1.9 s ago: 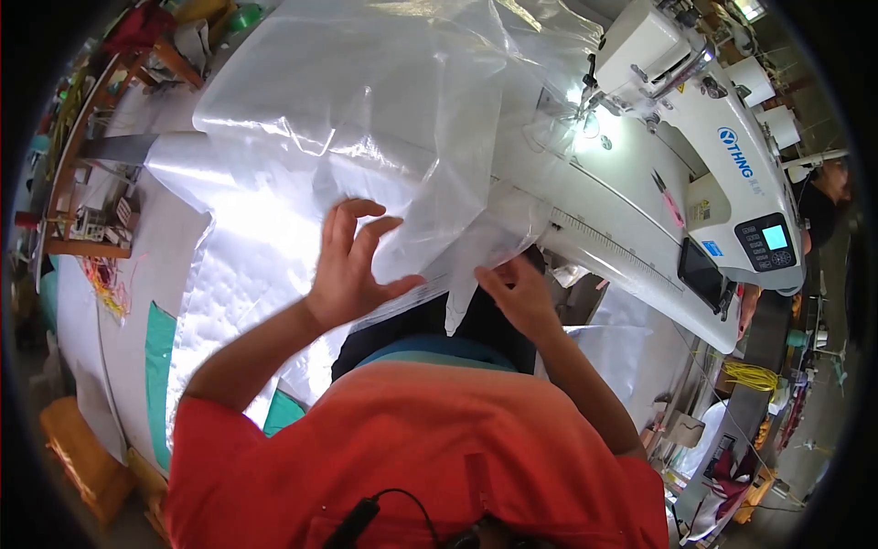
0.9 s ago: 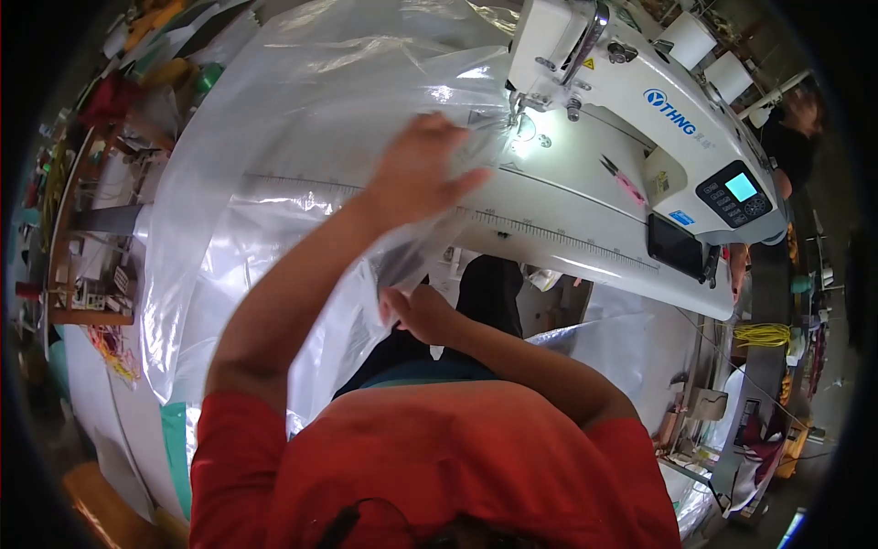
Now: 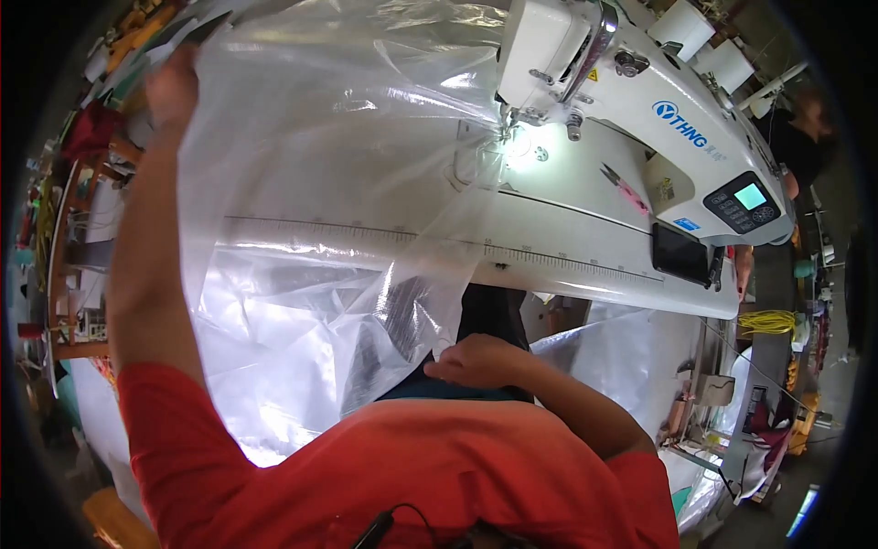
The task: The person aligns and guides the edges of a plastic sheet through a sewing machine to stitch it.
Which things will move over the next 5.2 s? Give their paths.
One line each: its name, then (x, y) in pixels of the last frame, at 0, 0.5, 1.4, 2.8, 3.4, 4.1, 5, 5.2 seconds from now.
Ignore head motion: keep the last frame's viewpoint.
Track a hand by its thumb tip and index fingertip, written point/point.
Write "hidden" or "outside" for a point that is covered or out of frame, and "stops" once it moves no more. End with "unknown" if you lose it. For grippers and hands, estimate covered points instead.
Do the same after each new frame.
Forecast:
large translucent plastic sheet: (336, 199) (257, 283) (251, 214) (277, 191) (266, 201) (290, 163) (292, 179) (280, 213)
left hand: (183, 57)/(187, 45) (368, 408)/(374, 378) (27, 299)/(34, 288) (190, 293)/(193, 278) (222, 338)/(216, 318) (274, 231)/(239, 210) (202, 184)/(192, 149) (236, 316)/(240, 252)
right hand: (431, 361)/(446, 370) (439, 326)/(412, 327) (454, 363)/(434, 357) (394, 411)/(397, 413) (341, 505)/(319, 497) (420, 346)/(434, 354) (363, 367)/(359, 375) (389, 348)/(387, 357)

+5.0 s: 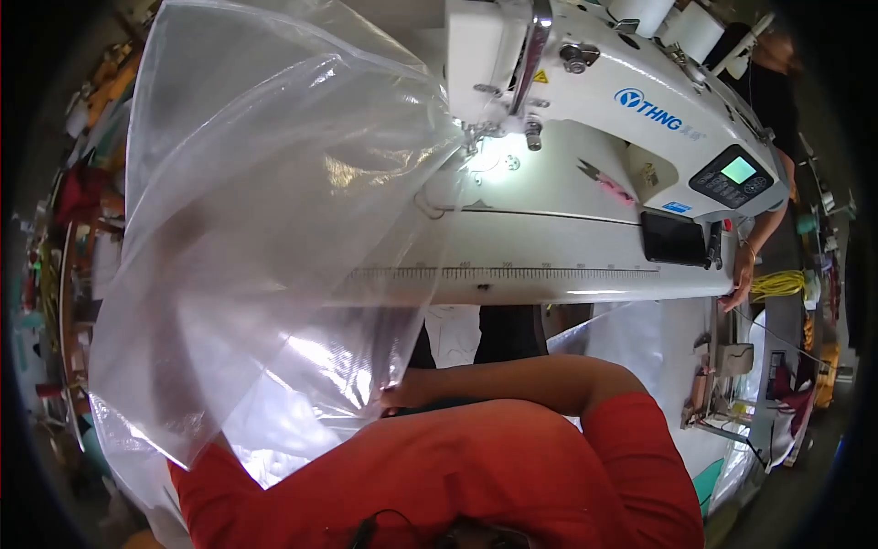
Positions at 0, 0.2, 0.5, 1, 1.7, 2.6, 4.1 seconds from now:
large translucent plastic sheet: (274, 226) (267, 265) (274, 288) (277, 276) (271, 229) (274, 213) (292, 297)
left hand: (192, 241)/(176, 208) (242, 368)/(235, 309) (266, 440)/(253, 407) (388, 408)/(373, 366) (350, 348)/(349, 339) (430, 399)/(414, 395) (455, 394)/(449, 391)
right hand: (370, 398)/(368, 406) (392, 377)/(393, 385) (406, 355)/(397, 371) (418, 363)/(411, 372) (443, 334)/(442, 321) (362, 214)/(364, 195) (453, 413)/(456, 403)

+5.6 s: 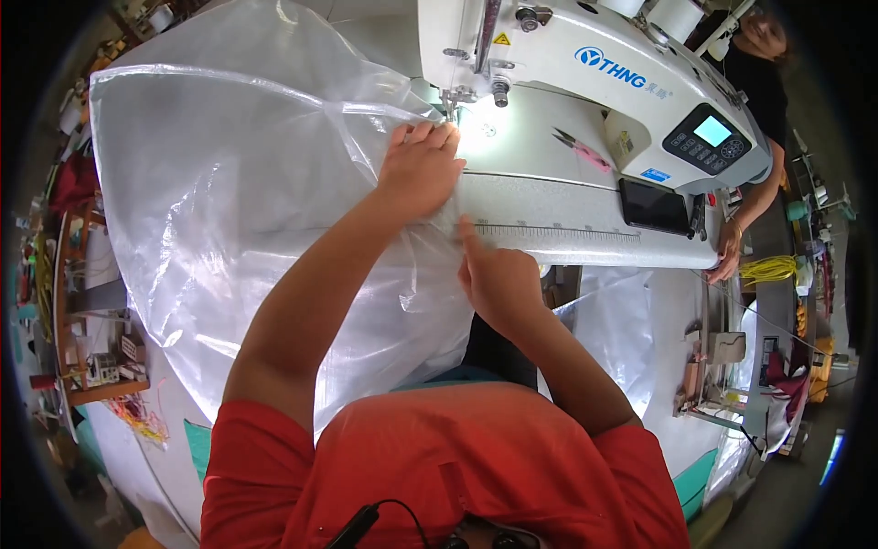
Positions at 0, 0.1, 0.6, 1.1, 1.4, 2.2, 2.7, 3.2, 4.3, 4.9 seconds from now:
large translucent plastic sheet: (274, 206) (273, 210) (281, 212) (279, 198) (281, 178) (288, 118) (272, 153) (269, 280) (270, 227) (274, 174)
left hand: (459, 163)/(456, 133) (460, 163)/(456, 135) (449, 223)/(457, 192) (438, 157)/(445, 143) (397, 167)/(394, 140) (253, 129)/(256, 96) (228, 227)/(214, 190) (378, 359)/(354, 300) (392, 371)/(389, 369) (400, 370)/(379, 369)
right hand: (467, 269)/(465, 221) (470, 269)/(468, 221) (466, 258)/(470, 215) (464, 188)/(462, 158) (453, 179)/(460, 160) (304, 321)/(303, 308) (329, 280)/(333, 275) (387, 325)/(386, 324) (391, 395)/(384, 381) (383, 402)/(367, 390)

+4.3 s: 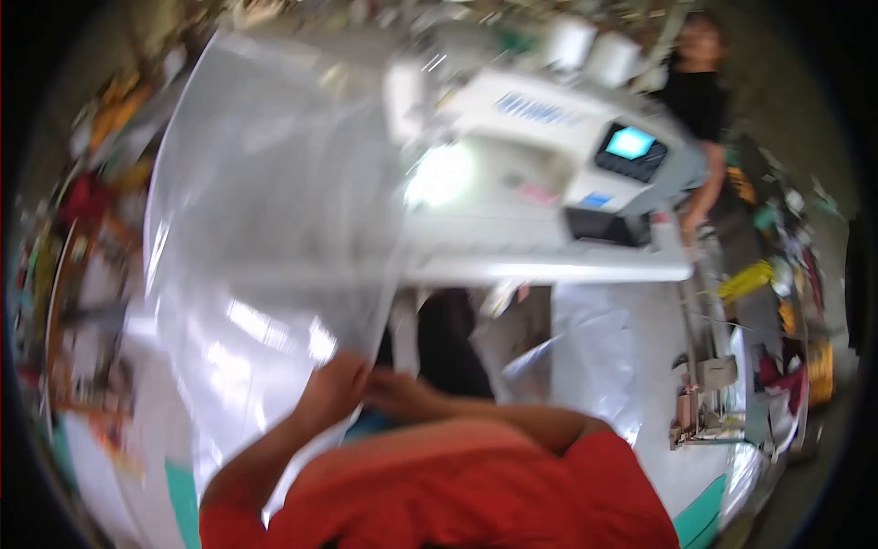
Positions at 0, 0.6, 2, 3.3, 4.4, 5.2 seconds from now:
large translucent plastic sheet: (274, 240) (282, 200) (289, 207) (288, 260) (291, 253) (302, 220)
left hand: (364, 372)/(362, 372) (371, 372)/(353, 371) (363, 369)/(351, 369) (403, 368)/(383, 371) (411, 259)/(424, 238) (407, 193)/(409, 171)
right hand: (363, 398)/(358, 387) (356, 405)/(342, 397) (357, 414)/(337, 406) (400, 312)/(379, 320) (422, 308)/(429, 271) (431, 223)/(432, 199)

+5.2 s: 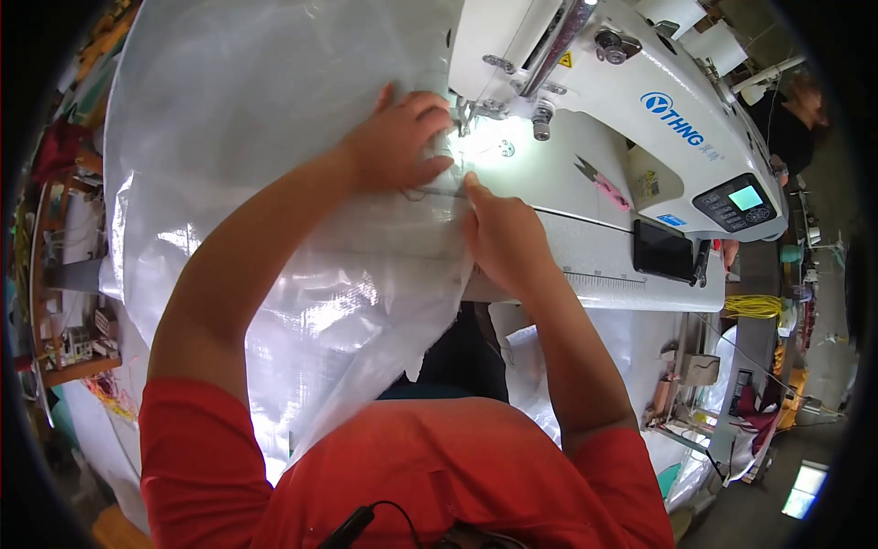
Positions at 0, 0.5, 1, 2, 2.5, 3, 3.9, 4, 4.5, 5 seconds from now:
large translucent plastic sheet: (281, 199) (283, 206) (276, 120) (276, 316) (275, 315) (279, 314) (278, 240) (282, 227) (284, 182) (301, 235)
left hand: (440, 161)/(445, 127) (314, 216)/(285, 161) (245, 159)/(238, 113) (368, 403)/(363, 401) (418, 419)/(403, 415) (436, 425)/(425, 424) (436, 284)/(453, 251) (439, 263)/(457, 229) (441, 152)/(443, 130) (285, 227)/(261, 180)
right hand: (472, 217)/(476, 177) (446, 324)/(465, 293) (309, 352)/(305, 343) (398, 418)/(398, 424) (414, 407)/(408, 410) (462, 322)/(437, 306) (466, 325)/(469, 278) (471, 302)/(472, 259) (472, 202)/(471, 172) (437, 360)/(460, 333)

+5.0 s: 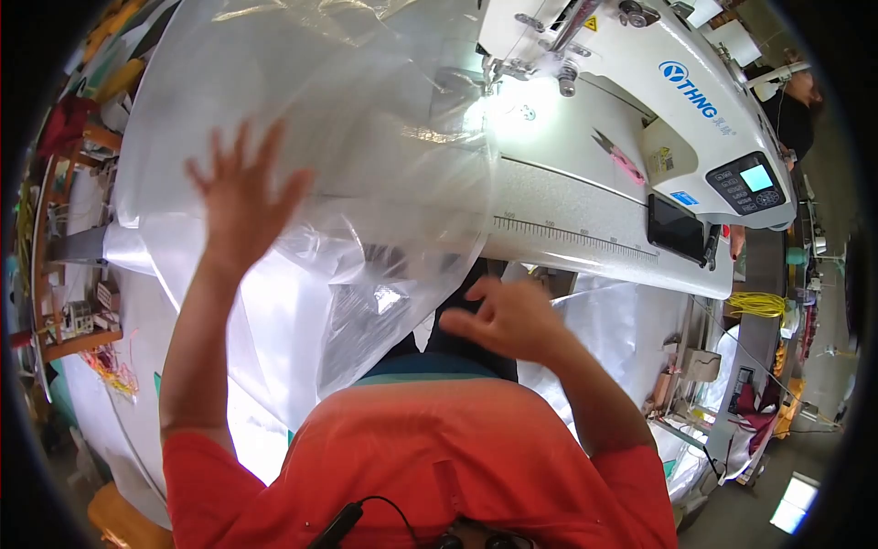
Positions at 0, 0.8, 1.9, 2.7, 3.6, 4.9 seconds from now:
large translucent plastic sheet: (322, 178) (295, 211) (301, 199) (321, 175) (313, 136) (306, 131)
left hand: (307, 170)/(287, 122) (411, 223)/(399, 198) (462, 235)/(453, 233) (330, 184)/(335, 167) (471, 152)/(482, 146) (469, 119)/(467, 81)
right hand: (452, 312)/(475, 289) (401, 346)/(392, 334) (438, 302)/(428, 318) (472, 211)/(472, 202) (478, 238)/(491, 200) (500, 144)/(496, 117)

